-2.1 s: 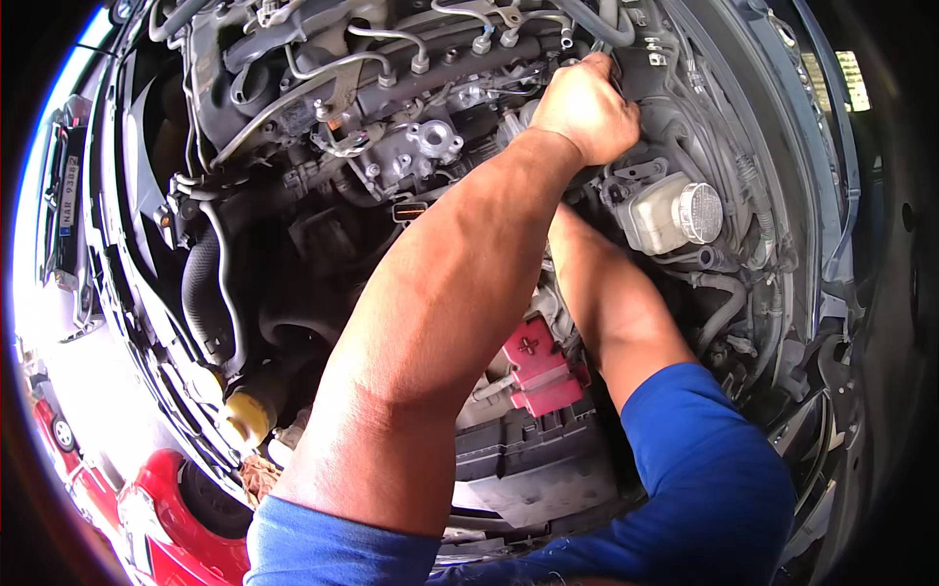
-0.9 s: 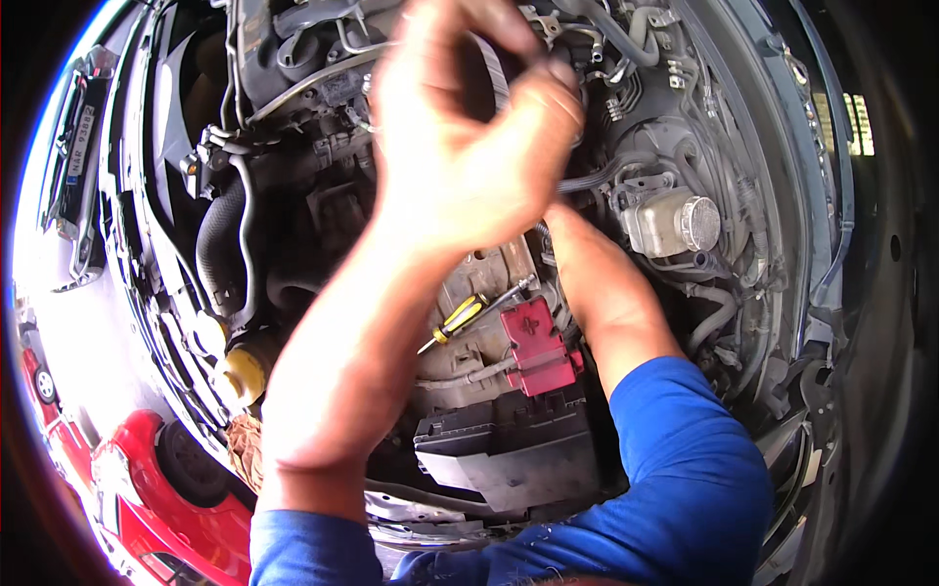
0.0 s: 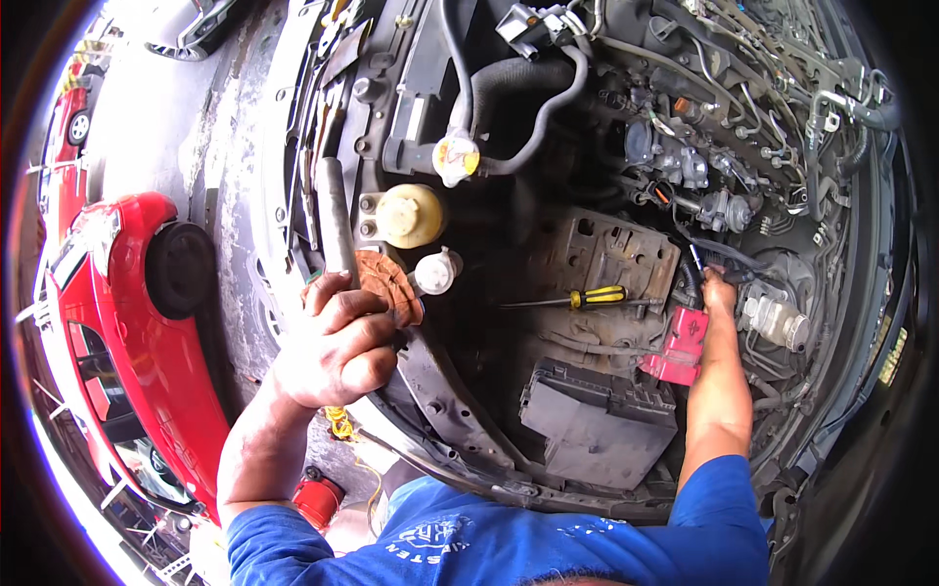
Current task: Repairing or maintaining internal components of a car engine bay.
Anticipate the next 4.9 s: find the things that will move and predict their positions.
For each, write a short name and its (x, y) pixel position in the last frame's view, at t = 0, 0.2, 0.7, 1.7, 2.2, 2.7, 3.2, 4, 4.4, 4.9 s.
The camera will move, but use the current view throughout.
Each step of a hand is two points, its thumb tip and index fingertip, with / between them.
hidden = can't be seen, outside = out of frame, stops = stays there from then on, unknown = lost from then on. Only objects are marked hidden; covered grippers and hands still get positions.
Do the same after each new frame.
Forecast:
metal pipe with flattened end: (336, 234) (333, 238) (349, 269) stops
ratchet wrench with gray-blue handle: (714, 271) (716, 275) (714, 286) (682, 306) (673, 299) (684, 279) (688, 281) (694, 266) (740, 249) (762, 218)
short chrome socket: hidden hidden hidden hidden (633, 280) (624, 268) (632, 268) (641, 263) (669, 241) (723, 221)
left hand: (380, 349)/(388, 354) (388, 363)/(389, 354) (451, 358)/(446, 312) (636, 318)/(640, 307) (624, 286)/(629, 273) (622, 278)/(625, 265) (625, 281)/(629, 267) (633, 276)/(632, 259) (672, 236)/(658, 242) (473, 304)/(508, 271)
right hand: (705, 265)/(706, 262) (704, 270)/(707, 275) (700, 290)/(704, 285) (666, 313)/(662, 319) (652, 303)/(652, 299) (650, 283)/(651, 273) (650, 279)/(651, 262) (653, 274)/(649, 264) (697, 246)/(692, 233) (730, 210)/(730, 212)

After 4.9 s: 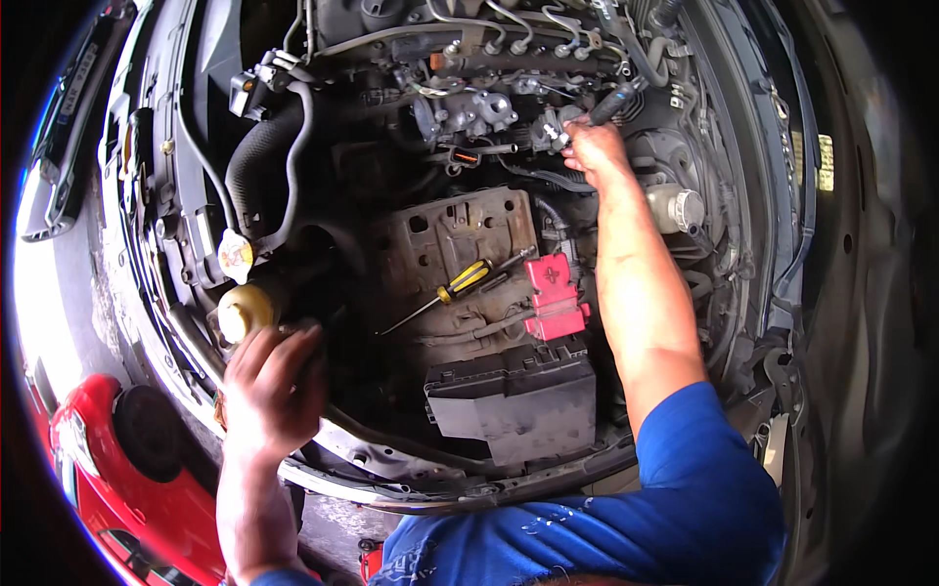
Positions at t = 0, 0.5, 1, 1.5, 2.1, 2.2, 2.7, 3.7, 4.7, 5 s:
metal pipe with flattened end: (195, 349) (213, 368) (123, 371) (529, 109) (608, 107) (650, 97) (744, 127) (562, 134) (604, 115) (583, 104)
ratchet wrench with gray-blue handle: (602, 114) (610, 138) (533, 151) (550, 145) hidden hidden hidden hidden hidden hidden
left hand: (312, 371)/(315, 333) (284, 447)/(289, 429) (169, 572)/(120, 536) (487, 130)/(487, 23) (634, 118)/(631, 79) (653, 129)/(646, 98) (717, 131)/(714, 112) (575, 138)/(578, 106) (608, 142)/(606, 103) (621, 123)/(622, 105)
right hand: (563, 124)/(566, 126) (576, 133)/(572, 140) (538, 156)/(544, 144) (536, 140)/(564, 140) (532, 152)/(543, 151) (528, 151)/(539, 152) (536, 139)/(546, 132) (521, 146)/(532, 142) (528, 134)/(530, 130) (520, 139)/(524, 134)

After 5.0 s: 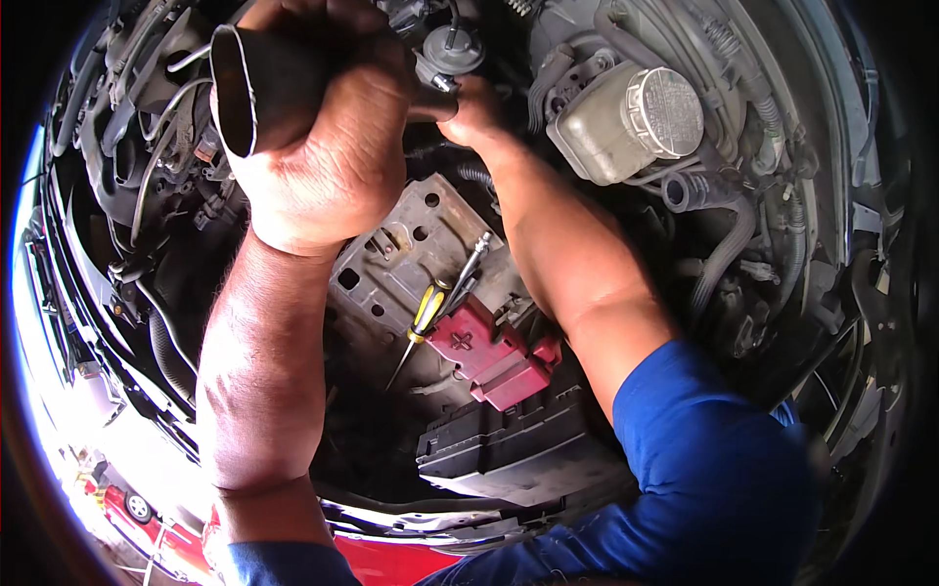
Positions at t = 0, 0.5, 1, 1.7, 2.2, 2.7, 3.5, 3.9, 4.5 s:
metal pipe with flattened end: (301, 91) (359, 4) (333, 188) (334, 132) (368, 109) (312, 40) outside outside (295, 180)
left hand: (372, 62)/(361, 26) outside (350, 190)/(315, 155) (326, 98)/(293, 72) (318, 84)/(308, 40) (404, 10)/outside outside (455, 31)/(400, 0) (324, 201)/(308, 170)
right hand: (421, 100)/(425, 89) (409, 96)/(424, 90) (425, 87)/(430, 71) (434, 106)/(436, 93) (424, 103)/(428, 92) (418, 98)/(424, 91) (413, 102)/(424, 91) (436, 110)/(448, 103) (461, 75)/(471, 84)

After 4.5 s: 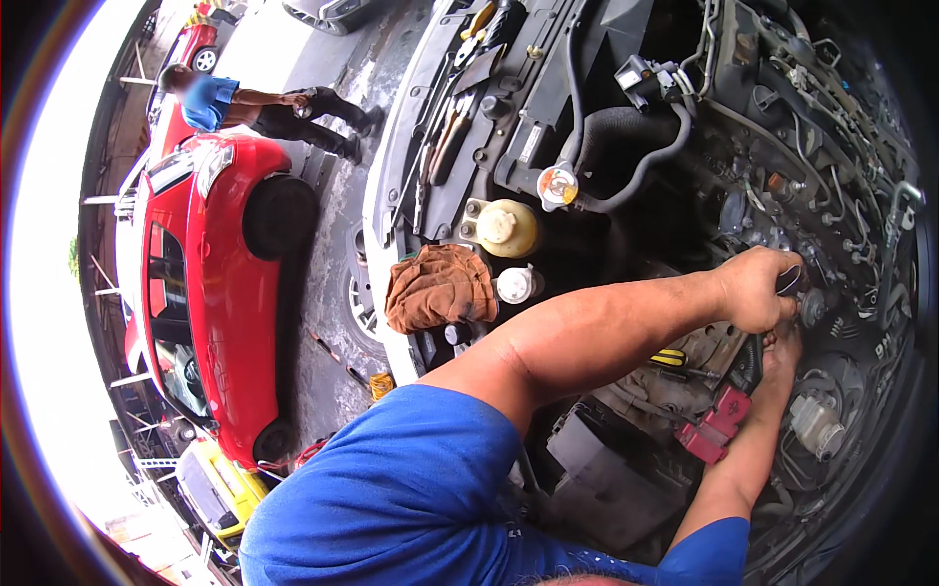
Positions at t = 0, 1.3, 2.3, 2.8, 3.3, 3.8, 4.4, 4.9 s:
metal pipe with flattened end: (789, 281) (736, 319) (728, 288) (744, 295) (794, 313) (844, 320) (885, 327) (807, 327)
ratchet wrench with gray-blue handle: hidden (762, 313) (759, 314) (797, 328) (784, 319) hidden hidden hidden
left hand: (787, 308)/(792, 286) (707, 317)/(711, 276) (700, 270)/(698, 241) (710, 278)/(711, 240) (773, 298)/(776, 257) (879, 375)/(885, 363) (862, 363)/(868, 349) (805, 327)/(821, 297)
right hand: (788, 307)/(781, 313) (788, 314)/(795, 315) (794, 318)/(800, 324) (811, 326)/(808, 324) (804, 319)/(802, 317) (807, 320)/(802, 319) (810, 326)/(802, 324) (796, 317)/(800, 321)

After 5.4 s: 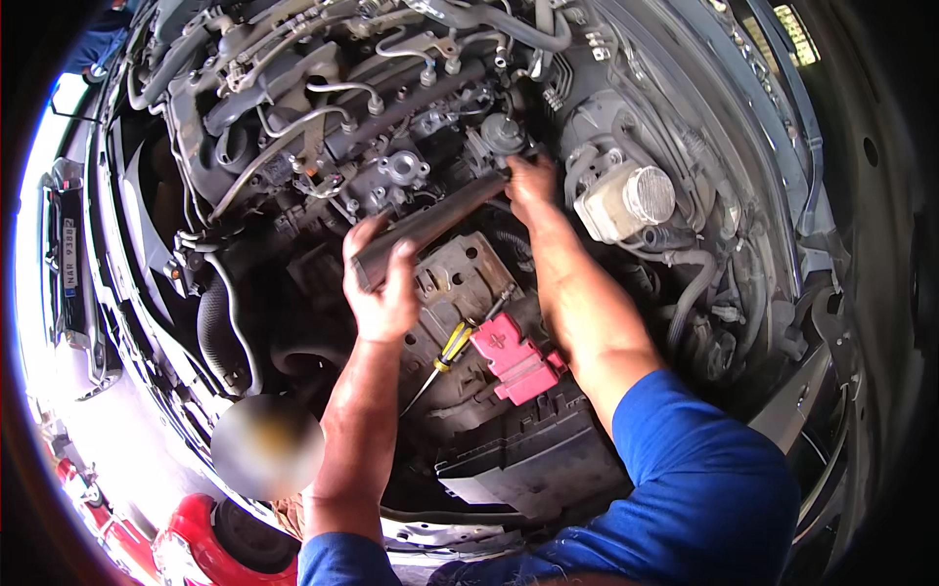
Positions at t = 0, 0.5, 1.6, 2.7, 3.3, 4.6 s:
metal pipe with flattened end: (430, 224) (468, 173) (525, 83) (471, 177) (448, 134) (491, 172)
left hand: (418, 241)/(394, 215) (462, 165)/(450, 138) (542, 112)/(538, 89) (455, 178)/(433, 153) (485, 136)/(469, 111) (476, 187)/(460, 142)

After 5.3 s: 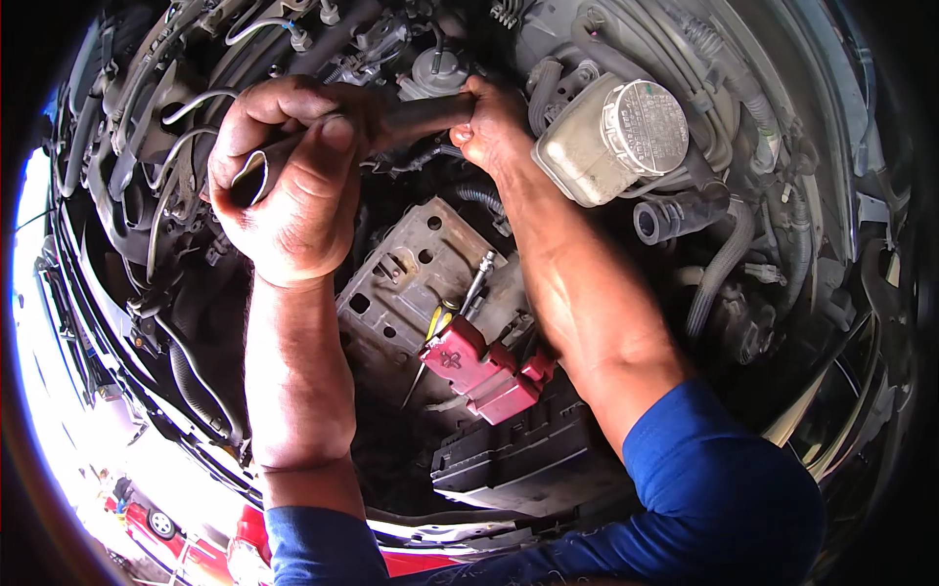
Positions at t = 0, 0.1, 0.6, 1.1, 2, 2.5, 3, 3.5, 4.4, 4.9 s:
metal pipe with flattened end: (374, 129) (380, 126) (350, 108) (346, 73) (288, 249) (308, 269) (280, 199) (264, 181) (209, 399) (304, 366)
ratchet wrench with gray-blue handle: hidden hidden hidden hidden hidden hidden hidden hidden (462, 130) (493, 83)
left hand: (327, 142)/(320, 100) (323, 139)/(321, 96) (370, 82)/(366, 62) (417, 65)/(414, 31) (311, 264)/(290, 236) (269, 329)/(260, 288) (291, 183)/(277, 156) (305, 144)/(293, 126) (237, 471)/(200, 462) (325, 377)/(314, 361)
right hand: (456, 84)/(463, 90) (456, 84)/(461, 90) (462, 81)/(469, 89) (476, 73)/(480, 87) (436, 120)/(440, 129) (412, 135)/(426, 133) (422, 124)/(430, 133) (422, 122)/(431, 130) (459, 120)/(448, 124) (474, 77)/(462, 86)

